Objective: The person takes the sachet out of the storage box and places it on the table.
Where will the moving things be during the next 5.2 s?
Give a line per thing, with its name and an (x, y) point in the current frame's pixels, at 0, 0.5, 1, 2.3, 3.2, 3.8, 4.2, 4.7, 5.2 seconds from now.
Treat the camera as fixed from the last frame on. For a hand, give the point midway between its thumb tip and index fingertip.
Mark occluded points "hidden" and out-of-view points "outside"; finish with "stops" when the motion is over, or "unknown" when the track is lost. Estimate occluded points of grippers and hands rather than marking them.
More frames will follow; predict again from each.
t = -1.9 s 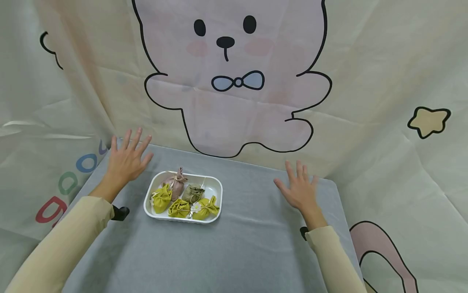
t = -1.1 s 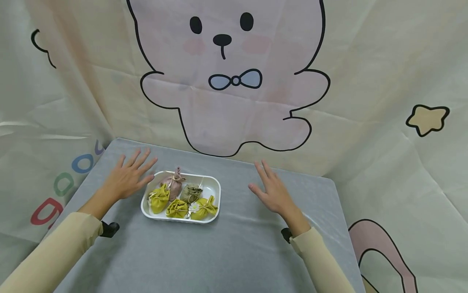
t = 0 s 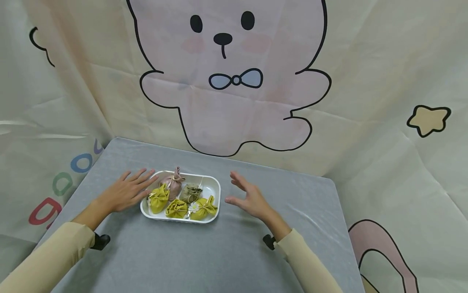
yellow fabric sachet: (202, 208) (202, 208) (202, 208) (202, 208) (200, 207) (201, 206) (203, 204) (209, 200) (217, 193)
right hand: (231, 187) (221, 195) (212, 204) (206, 205) (204, 203) (205, 202) (207, 198) (214, 192) (227, 185)

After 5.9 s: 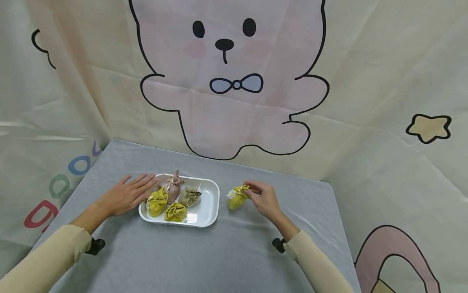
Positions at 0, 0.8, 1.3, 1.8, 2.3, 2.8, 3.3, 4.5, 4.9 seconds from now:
yellow fabric sachet: (238, 197) (255, 196) (255, 198) (265, 199) stops
right hand: (246, 188) (264, 188) (266, 187) (258, 184) (238, 185) (221, 186) (206, 190) (196, 193) (195, 192)

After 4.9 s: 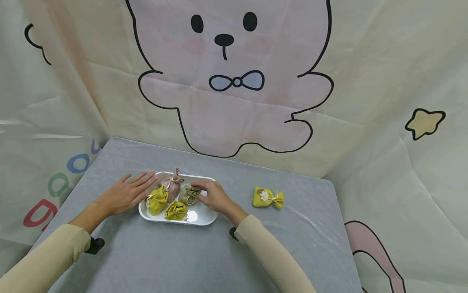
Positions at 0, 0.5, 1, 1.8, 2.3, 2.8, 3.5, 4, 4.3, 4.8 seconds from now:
gray-green fabric sachet: (189, 195) (191, 196) (192, 196) (202, 188) (210, 183) (221, 178) (236, 182) (239, 190) (243, 193) (243, 193)
right hand: (195, 192) (197, 191) (198, 189) (208, 177) (217, 171) (229, 167) (243, 172) (246, 179) (250, 183) (250, 183)

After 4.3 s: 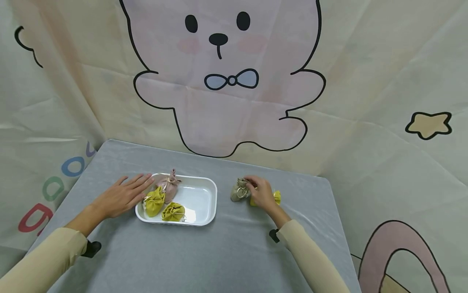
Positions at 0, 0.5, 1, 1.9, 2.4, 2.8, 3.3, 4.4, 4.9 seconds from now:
right hand: (247, 182) (248, 182) (240, 181) (211, 188) (195, 196) (185, 201) (178, 206) (172, 208) (172, 207)

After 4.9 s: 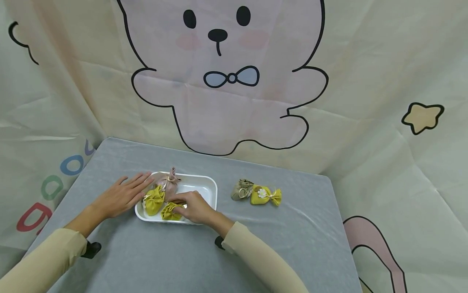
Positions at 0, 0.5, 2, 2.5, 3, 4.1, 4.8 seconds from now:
yellow fabric sachet: (172, 212) (172, 211) (213, 179) (225, 174) (229, 174) (225, 184) (225, 184)
right hand: (171, 208) (171, 205) (218, 169) (231, 164) (234, 164) (227, 170) (203, 176)

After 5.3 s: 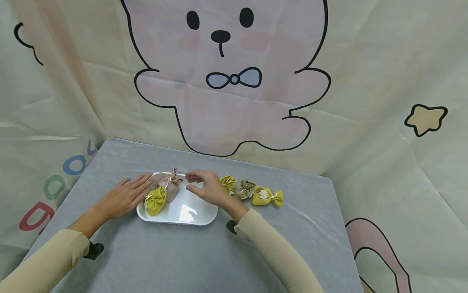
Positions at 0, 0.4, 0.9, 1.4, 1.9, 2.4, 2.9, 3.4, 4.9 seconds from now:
yellow fabric sachet: (156, 200) (156, 200) (156, 200) (156, 200) (156, 200) (154, 202) (155, 202) (157, 204) (183, 196)
right hand: (187, 182) (178, 187) (167, 192) (160, 194) (157, 194) (156, 196) (156, 196) (158, 195) (185, 189)

